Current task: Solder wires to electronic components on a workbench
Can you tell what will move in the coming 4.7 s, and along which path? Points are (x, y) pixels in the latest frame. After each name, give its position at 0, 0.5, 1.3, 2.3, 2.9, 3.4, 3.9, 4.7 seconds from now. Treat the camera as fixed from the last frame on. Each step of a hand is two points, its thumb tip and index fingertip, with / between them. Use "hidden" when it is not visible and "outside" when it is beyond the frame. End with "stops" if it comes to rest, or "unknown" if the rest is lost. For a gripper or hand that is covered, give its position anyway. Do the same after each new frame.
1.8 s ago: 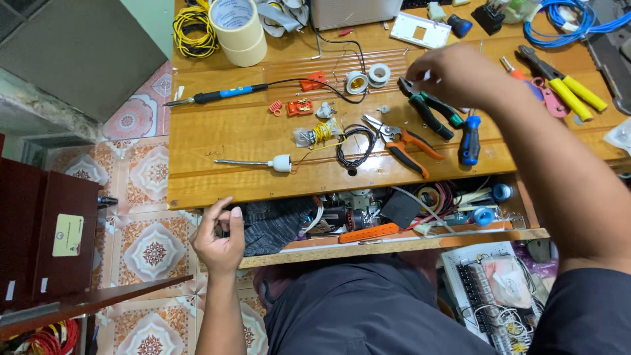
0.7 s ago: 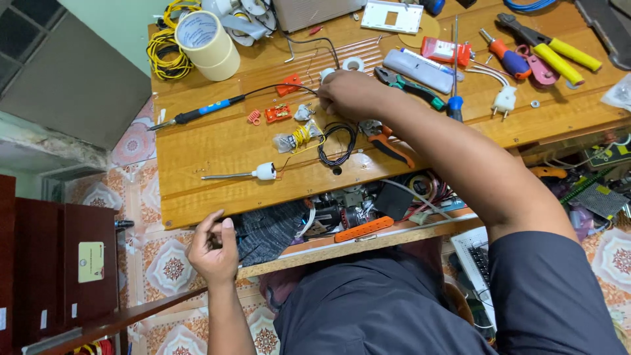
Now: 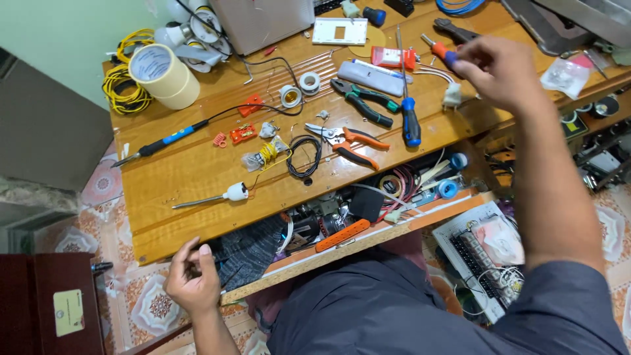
white spool of solder wire: (310, 82) (310, 82) (290, 84) (274, 167) (279, 164) (271, 163) (236, 170) (133, 200)
left hand: (202, 248)/(195, 240) (205, 244)/(198, 238) (212, 235)/(208, 226) (273, 162)/(268, 150) (281, 168)/(265, 165) (274, 167)/(254, 158) (235, 162)/(229, 149) (138, 187)/(133, 187)
right hand: (456, 65)/(459, 60) (383, 113)/(384, 100) (288, 97)/(275, 68) (285, 163)/(279, 153) (291, 158)/(292, 155) (302, 150)/(303, 149) (335, 105)/(341, 105) (252, 89)/(254, 94)

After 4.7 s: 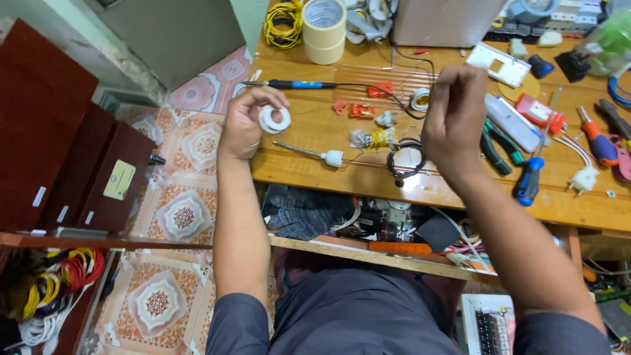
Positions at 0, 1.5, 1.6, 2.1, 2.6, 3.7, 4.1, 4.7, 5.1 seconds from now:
white spool of solder wire: (274, 118) (284, 116) (291, 118) (297, 119) hidden (298, 125) stops
left hand: (285, 110)/(279, 108) (288, 112)/(294, 100) (286, 108)/(296, 99) (282, 114)/(298, 104) (295, 113)/(303, 96) (267, 93)/(272, 90) (268, 92)/(270, 88) (278, 89)/(281, 88) (281, 92)/(281, 95)

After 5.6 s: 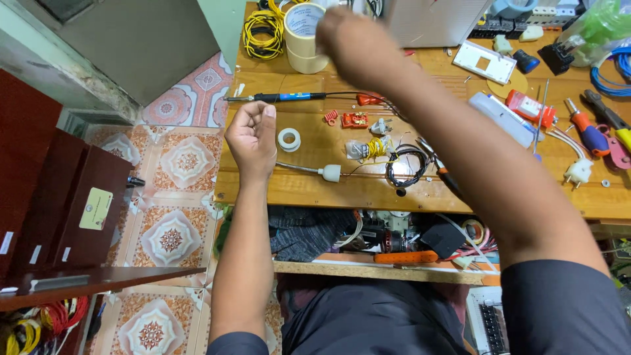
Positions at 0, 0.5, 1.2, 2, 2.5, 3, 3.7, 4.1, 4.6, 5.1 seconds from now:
blue and black soldering iron: (277, 98) (278, 96) (288, 63) (400, 39) (510, 16) (530, 81) (517, 102) (511, 109) (514, 109) (484, 116)
left hand: (268, 108)/(270, 110) (274, 112)/(275, 114) (277, 112)/(278, 117) (292, 127)/(290, 134) (297, 125)/(294, 131) (304, 127)/(300, 131) (311, 129)/(308, 134) (321, 127)/(318, 130) (313, 119)/(309, 118) (343, 135)/(338, 134)
right hand: (337, 45)/(324, 44) (309, 93)/(304, 91) (320, 57)/(321, 58) unknown

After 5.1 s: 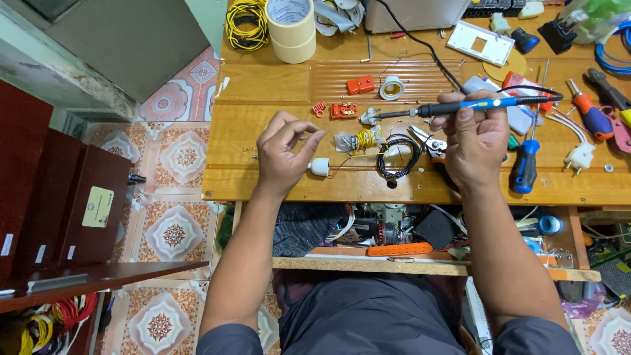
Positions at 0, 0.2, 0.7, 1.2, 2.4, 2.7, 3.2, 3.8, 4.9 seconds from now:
blue and black soldering iron: (461, 106) (456, 110) (453, 110) (456, 111) (451, 114) (451, 114) (455, 112) (457, 111) (445, 67)
left hand: (323, 129)/(317, 129) (326, 133)/(322, 132) (327, 133)/(324, 133) (327, 133)/(322, 132) (327, 134)/(325, 133) (328, 133)/(324, 132) (327, 133)/(323, 134) (329, 135)/(323, 135) (335, 143)/(321, 147)
right hand: (464, 105)/(472, 98) (458, 110)/(465, 102) (456, 110)/(462, 104) (458, 110)/(466, 104) (454, 112)/(462, 106) (454, 111)/(462, 105) (455, 112)/(464, 105) (457, 110)/(465, 103) (457, 52)/(450, 49)

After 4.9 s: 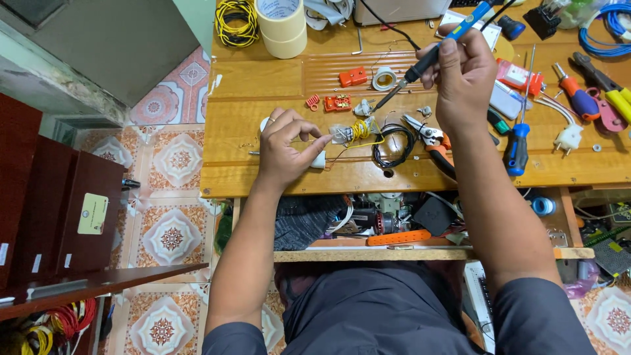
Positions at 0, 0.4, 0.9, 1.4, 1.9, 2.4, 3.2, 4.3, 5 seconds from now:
blue and black soldering iron: (437, 52) (445, 62) (448, 68) (445, 69) (443, 69) (439, 69) (435, 69) (391, 59) (373, 66)
left hand: (331, 133)/(318, 138) (331, 133)/(318, 138) (331, 134)/(317, 139) (328, 133)/(316, 138) (328, 133)/(316, 139) (327, 133)/(315, 140) (328, 135)/(316, 141) (319, 147)/(307, 149) (313, 146)/(303, 148)
right hand: (447, 37)/(440, 35) (451, 52)/(447, 47) (458, 58)/(454, 54) (452, 61)/(448, 57) (448, 62)/(446, 57) (445, 62)/(443, 57) (439, 61)/(437, 56) (393, 50)/(392, 42) (371, 59)/(372, 52)

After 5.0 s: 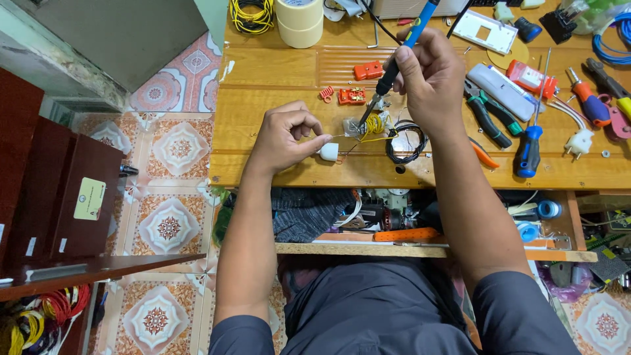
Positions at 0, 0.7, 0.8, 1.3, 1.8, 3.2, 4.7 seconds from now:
blue and black soldering iron: (400, 55) (401, 53) (402, 52) (401, 53) (399, 53) (396, 55) (384, 66)
right hand: (400, 48)/(400, 40) (400, 46)/(401, 41) (401, 46)/(403, 45) (398, 48)/(400, 43) (397, 48)/(399, 45) (393, 49)/(396, 46) (378, 61)/(380, 54)

